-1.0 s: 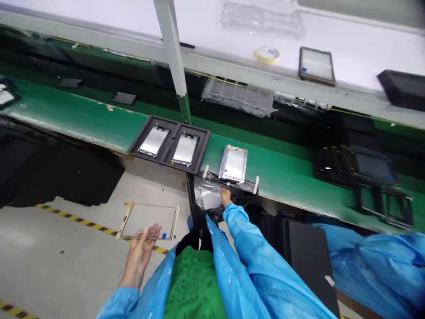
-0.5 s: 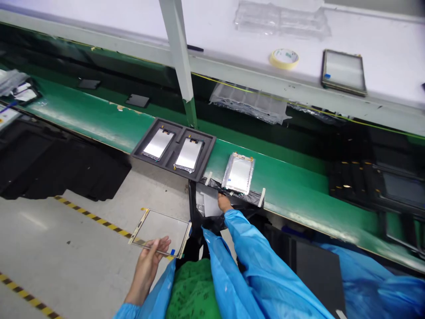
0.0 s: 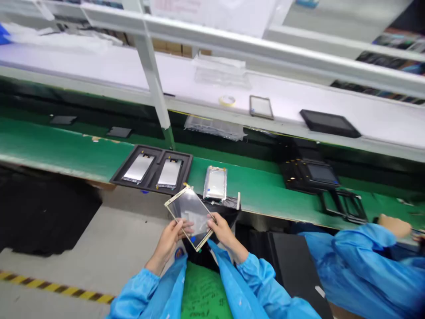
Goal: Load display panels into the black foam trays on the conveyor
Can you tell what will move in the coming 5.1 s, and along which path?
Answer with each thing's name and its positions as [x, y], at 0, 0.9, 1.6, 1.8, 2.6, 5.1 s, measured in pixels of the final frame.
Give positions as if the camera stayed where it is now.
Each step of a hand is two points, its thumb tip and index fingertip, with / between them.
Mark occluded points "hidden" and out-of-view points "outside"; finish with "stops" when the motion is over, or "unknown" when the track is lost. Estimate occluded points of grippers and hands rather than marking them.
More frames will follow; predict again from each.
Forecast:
clear glass touch panel: [191, 217] [264, 106] [259, 103] stops
dark display panel: [120, 132] [120, 132] [120, 132] [120, 132] [137, 129] [174, 172]
left hand: [183, 222]/[185, 222] [187, 224]/[189, 226] [90, 244]/[102, 244] [61, 235]/[77, 236] unknown
right hand: [208, 220]/[207, 216] [273, 107]/[274, 111] [171, 210]/[172, 204] [134, 204]/[139, 195] [136, 132]/[136, 129] [178, 169]/[184, 167]

